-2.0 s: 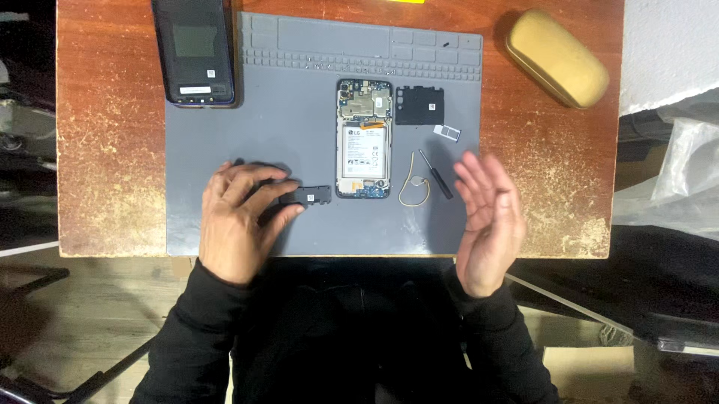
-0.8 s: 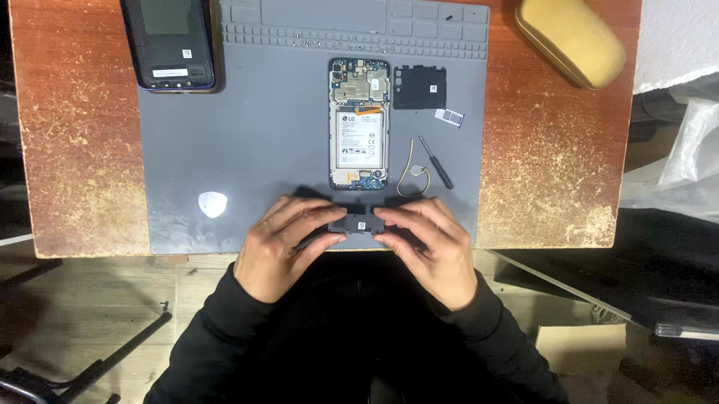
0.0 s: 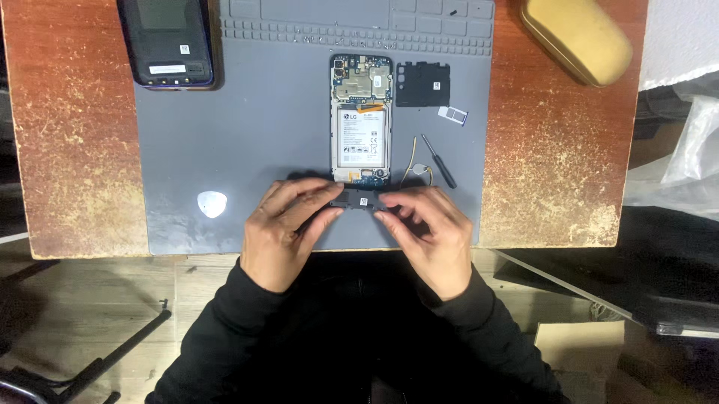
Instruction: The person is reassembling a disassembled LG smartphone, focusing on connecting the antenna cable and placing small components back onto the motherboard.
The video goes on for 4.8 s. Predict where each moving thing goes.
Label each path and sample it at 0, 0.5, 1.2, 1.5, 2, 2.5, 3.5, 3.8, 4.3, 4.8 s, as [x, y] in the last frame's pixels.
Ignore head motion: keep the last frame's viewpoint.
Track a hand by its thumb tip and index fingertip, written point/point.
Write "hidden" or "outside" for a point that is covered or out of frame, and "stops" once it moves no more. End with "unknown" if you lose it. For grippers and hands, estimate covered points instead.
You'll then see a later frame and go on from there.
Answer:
small black plastic speaker cover: [359, 200] [362, 182] [361, 179] stops
left hand: [340, 206]/[340, 191] [343, 188]/[346, 181] [345, 184]/[349, 180] [345, 182]/[351, 180] [338, 184]/[347, 185] [336, 186]/[340, 187] [329, 191]/[341, 184] [347, 204]/[356, 189] [385, 230]/[377, 183] [383, 226]/[378, 181]
right hand: [377, 213]/[383, 195] [386, 189]/[378, 185] [388, 183]/[380, 180] [387, 182]/[380, 177] [389, 186]/[380, 183] [389, 185]/[379, 187] [394, 188]/[386, 186] [397, 192]/[385, 185] [399, 193]/[384, 186] [429, 175]/[416, 168]

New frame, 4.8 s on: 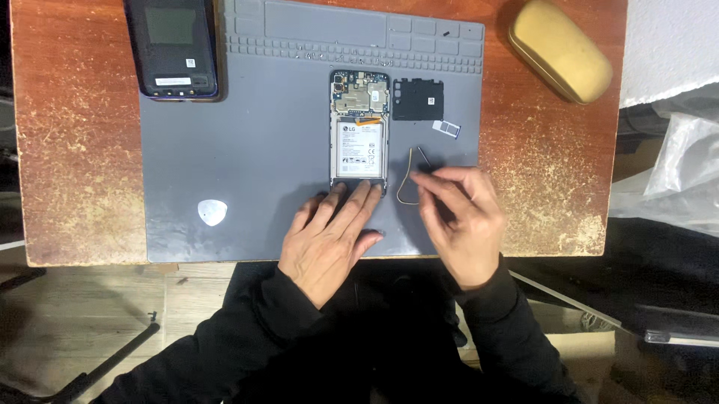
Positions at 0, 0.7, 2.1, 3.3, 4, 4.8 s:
right hand: [425, 185]/[413, 179] [422, 181]/[411, 176] [386, 59]/[390, 65] [393, 59]/[399, 60] [388, 70]/[398, 66] [387, 178]/[397, 174]

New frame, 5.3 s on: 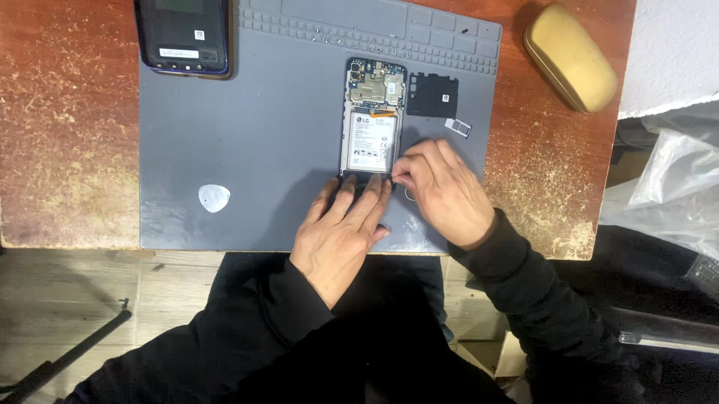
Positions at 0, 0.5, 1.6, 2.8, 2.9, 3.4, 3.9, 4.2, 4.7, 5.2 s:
small black screwdriver: hidden hidden hidden [454, 174] [453, 170] [480, 167] [442, 166] [439, 165] [441, 166] [444, 167]
right hand: [393, 178]/[400, 172] [396, 176]/[398, 174] [399, 178]/[400, 174] [459, 185]/[464, 179] [461, 183]/[467, 179] [479, 169]/[461, 164] [446, 165]/[428, 165] [444, 165]/[426, 167] [448, 165]/[429, 167] [452, 165]/[433, 167]

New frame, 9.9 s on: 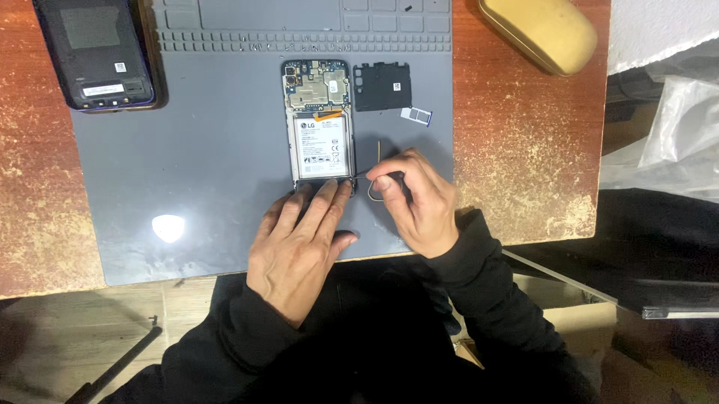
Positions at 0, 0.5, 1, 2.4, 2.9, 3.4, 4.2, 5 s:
small black screwdriver: [388, 172] [379, 175] hidden hidden [346, 178] [350, 184] stops
left hand: [351, 236]/[346, 187] [351, 237]/[346, 188] [350, 238]/[345, 188] [348, 239]/[339, 189] [350, 241]/[339, 190] [350, 239]/[340, 187] [350, 239]/[340, 187] [347, 231]/[330, 182]
right hand: [384, 175]/[371, 176] [358, 177]/[359, 174] [351, 173]/[363, 175] [346, 196]/[359, 196] [359, 180]/[350, 175] [356, 187]/[353, 181] [355, 185]/[352, 183] [347, 197]/[357, 181]

